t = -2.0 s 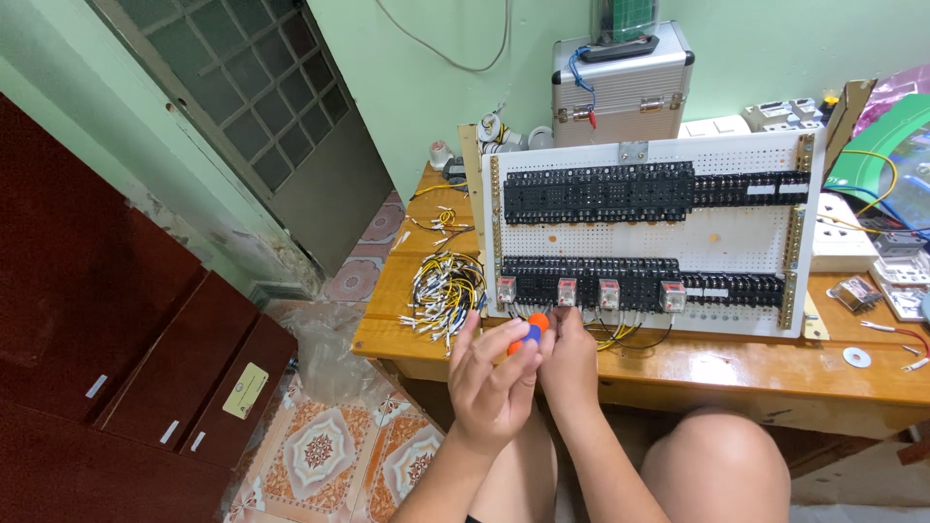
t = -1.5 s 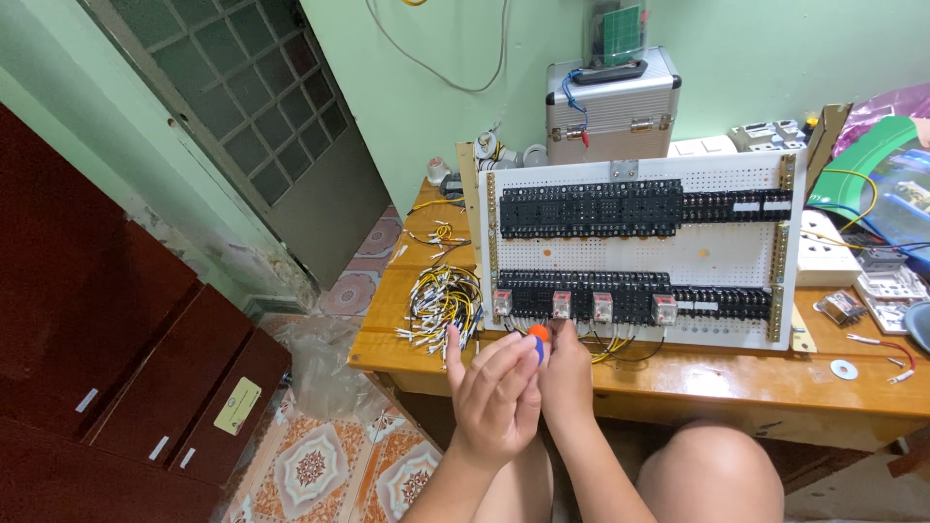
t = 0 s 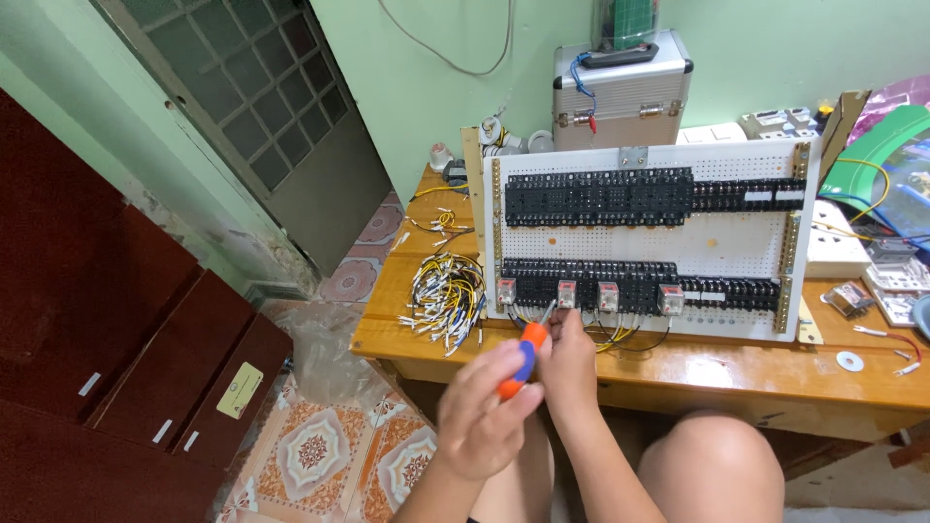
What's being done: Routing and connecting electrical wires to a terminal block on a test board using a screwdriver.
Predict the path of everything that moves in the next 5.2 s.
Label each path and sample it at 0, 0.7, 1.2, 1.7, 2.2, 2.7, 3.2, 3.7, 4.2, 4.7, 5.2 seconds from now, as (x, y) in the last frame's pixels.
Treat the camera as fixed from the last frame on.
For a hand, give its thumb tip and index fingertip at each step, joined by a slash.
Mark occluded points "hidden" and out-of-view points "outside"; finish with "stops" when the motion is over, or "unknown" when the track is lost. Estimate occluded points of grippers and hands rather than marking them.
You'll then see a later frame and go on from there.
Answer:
orange and blue screwdriver: (530, 344) hidden hidden hidden hidden (466, 371) (485, 337) (493, 332) (493, 335) (493, 332) (507, 334)
yellow wire with white ends: hidden hidden hidden (554, 403) (567, 412) (573, 403) (566, 398) (565, 387) (566, 388) (535, 381) (533, 375)
left hand: (524, 400)/(536, 389) (402, 381)/(400, 339) (449, 299)/(448, 300) (516, 394)/(524, 390) (497, 416)/(504, 370) (469, 391)/(438, 366) (495, 353)/(480, 339) (504, 353)/(494, 341) (505, 357)/(496, 346) (507, 351)/(510, 327) (522, 350)/(509, 313)
right hand: (542, 331)/(549, 325) (544, 330)/(544, 329) (545, 346)/(539, 339) (585, 324)/(513, 337) (533, 356)/(523, 343) (537, 350)/(523, 340) (530, 333)/(529, 330) (532, 324)/(532, 321) (532, 324)/(533, 321) (523, 323)/(524, 317) (522, 318)/(524, 313)

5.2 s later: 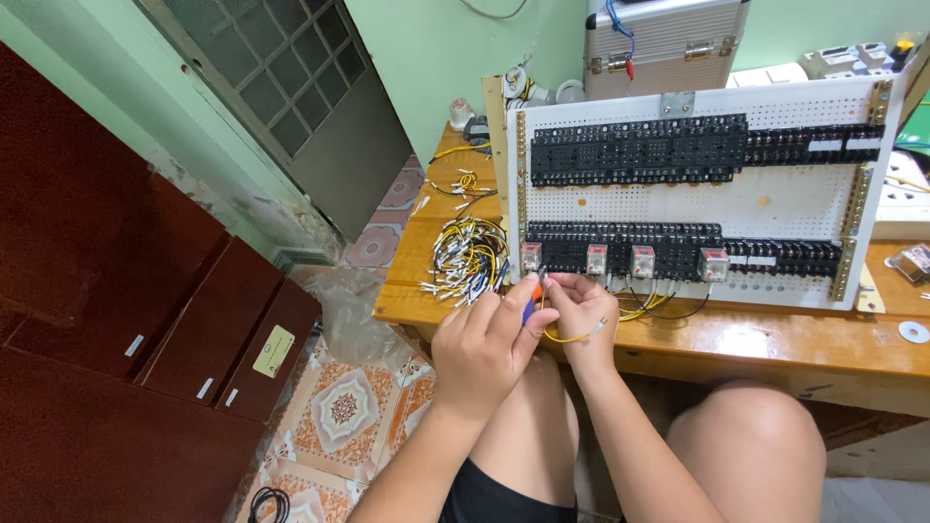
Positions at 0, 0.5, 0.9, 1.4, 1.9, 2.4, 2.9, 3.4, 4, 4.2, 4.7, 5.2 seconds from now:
orange and blue screwdriver: (532, 298) (531, 286) (504, 307) (469, 328) (467, 327) (490, 292) (505, 284) (513, 282) (510, 290) stops
yellow wire with white ends: (558, 340) (559, 339) (555, 335) (548, 334) (548, 334) (541, 337) hidden hidden (533, 333) stops
left hand: (548, 315)/(534, 276) (535, 303)/(532, 253) (506, 313)/(495, 283) (461, 333)/(453, 313) (457, 332)/(448, 313) (497, 309)/(482, 291) (518, 309)/(510, 287) (520, 310)/(529, 290) (507, 327)/(493, 300) (516, 321)/(505, 301) (501, 328)/(489, 301) (501, 323)/(488, 294)

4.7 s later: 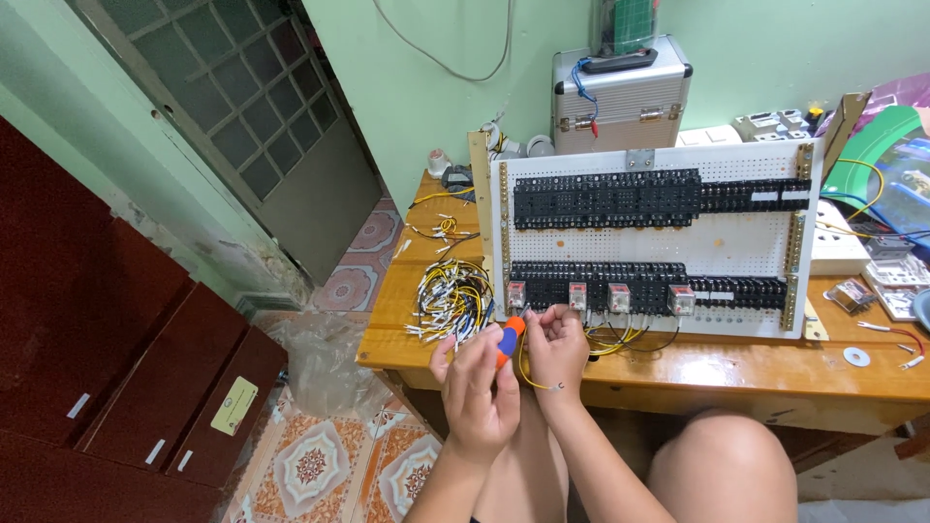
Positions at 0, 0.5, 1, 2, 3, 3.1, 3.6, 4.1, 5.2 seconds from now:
orange and blue screwdriver: (511, 330) (511, 330) (522, 337) (595, 338) (627, 337) (631, 337) (635, 327) stops
yellow wire with white ends: (522, 372) (523, 373) (567, 346) (590, 356) (551, 336) (549, 336) hidden hidden hidden
left hand: (504, 369)/(494, 343) (503, 364)/(493, 336) (518, 377)/(510, 359) (588, 374)/(592, 359) (615, 375)/(637, 363) (624, 376)/(648, 368) (642, 364)/(669, 327) (631, 354)/(637, 313) (637, 350)/(635, 305)
right hand: (531, 314)/(543, 323) (531, 312)/(543, 324) (607, 339)/(572, 342) (609, 337)/(610, 335) (613, 337)/(610, 333) (613, 336)/(609, 334) (615, 328)/(609, 332) (609, 333)/(608, 331) (614, 328)/(610, 325)

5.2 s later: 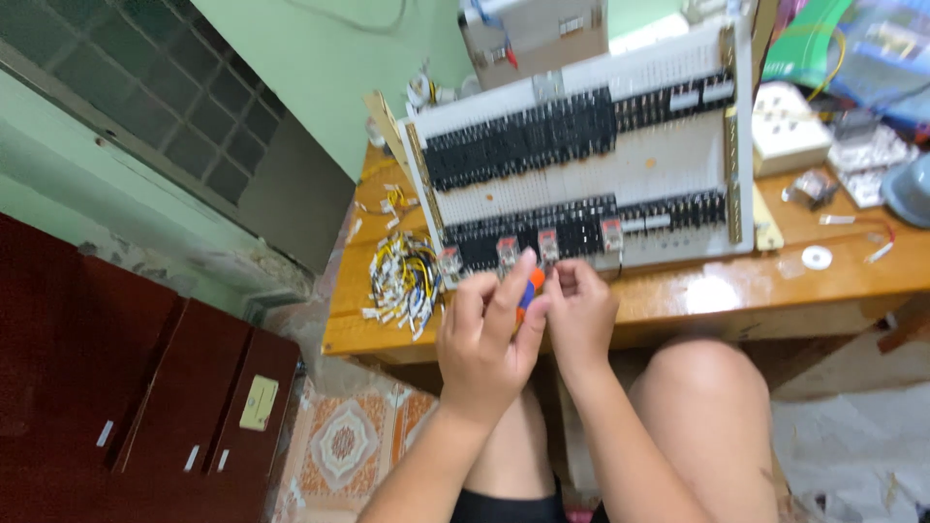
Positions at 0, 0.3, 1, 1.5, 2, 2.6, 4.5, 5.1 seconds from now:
orange and blue screwdriver: (533, 282) (534, 279) (520, 290) (520, 295) (515, 287) (519, 296) hidden hidden
left hand: (542, 303)/(526, 257) (537, 331)/(534, 290) (530, 331)/(525, 295) (537, 324)/(537, 312) (523, 315)/(526, 298) (524, 325)/(508, 301) unknown
right hand: (557, 274)/(552, 271) (548, 273)/(549, 273) (544, 276)/(545, 278) (547, 275)/(545, 274) (544, 272)/(545, 276) (548, 273)/(547, 272) (414, 261)/(409, 258) (477, 283)/(478, 281)

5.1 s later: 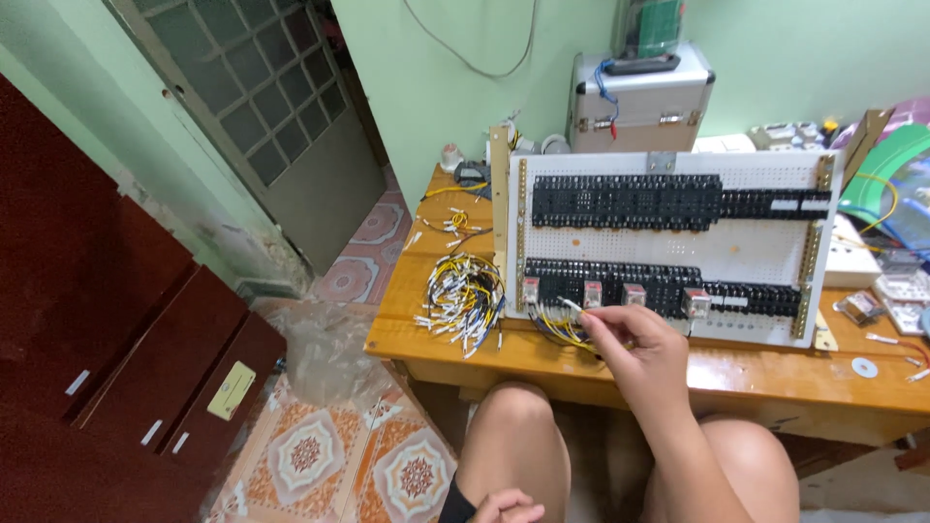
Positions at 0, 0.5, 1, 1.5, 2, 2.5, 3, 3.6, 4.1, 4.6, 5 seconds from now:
orange and blue screwdriver: hidden (531, 505) (509, 344) (525, 323) (542, 324) (551, 324) (552, 330) (546, 329) (548, 328) (550, 325) (556, 322)
yellow wire with white ends: (581, 328) (568, 341) (560, 335) stops
left hand: (540, 515)/(530, 510) (512, 504)/(509, 487) (495, 365)/(484, 347) (519, 340)/(513, 323) (539, 347)/(540, 328) (549, 351)/(565, 331) (552, 347)/(556, 310) (546, 348)/(542, 300) (559, 339)/(545, 305) (556, 340)/(545, 299) (550, 346)/(559, 305)
right hand: (587, 321)/(585, 319) (563, 328)/(569, 341) (563, 329)/(567, 342) (566, 330)/(567, 343) (567, 332)/(569, 345) (568, 331)/(569, 345) (563, 329)/(565, 344) (551, 332)/(557, 337) (555, 331)/(558, 341) (556, 325)/(558, 335) (554, 325)/(558, 334)

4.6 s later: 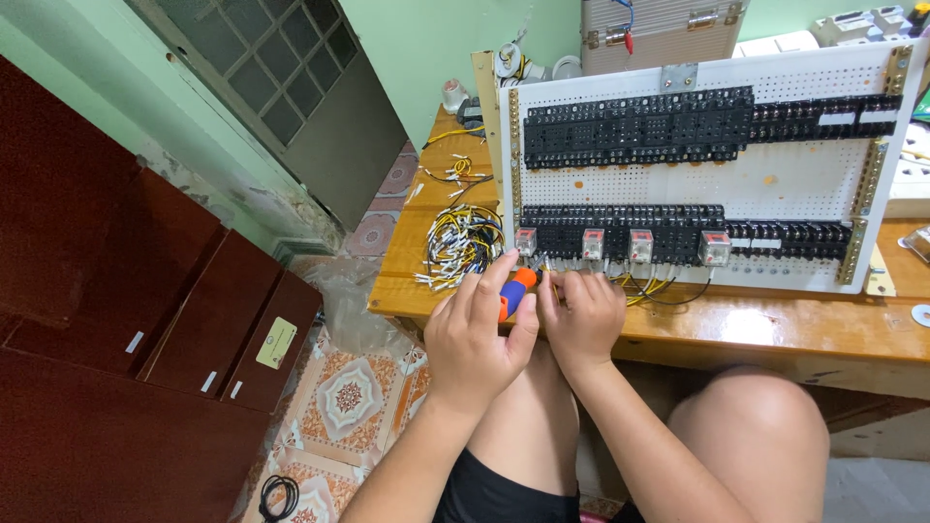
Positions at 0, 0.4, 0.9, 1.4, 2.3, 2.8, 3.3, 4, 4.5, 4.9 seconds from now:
orange and blue screwdriver: (522, 282) (527, 278) (525, 283) (524, 283) (537, 307) (623, 298) (658, 299) (675, 305) (672, 312) (650, 298)
yellow wire with white ends: (552, 285) (552, 286) (553, 285) (554, 283) (591, 297) (622, 303) (571, 290) hidden hidden hidden
left hand: (530, 298)/(515, 253) (523, 304)/(528, 259) (533, 311)/(511, 275) (520, 311)/(510, 286) (526, 341)/(504, 309) (609, 337)/(601, 307) (652, 345)/(666, 330) (696, 346)/(712, 315) (682, 334)/(700, 273) (698, 333)/(697, 281)
right hand: (553, 277)/(554, 287) (550, 277)/(553, 286) (547, 274)/(554, 287) (548, 273)/(553, 287) (624, 306)/(624, 309) (648, 286)/(669, 285) (653, 282)/(654, 277) (652, 280)/(653, 270) (646, 285)/(652, 281) (649, 273)/(655, 276)

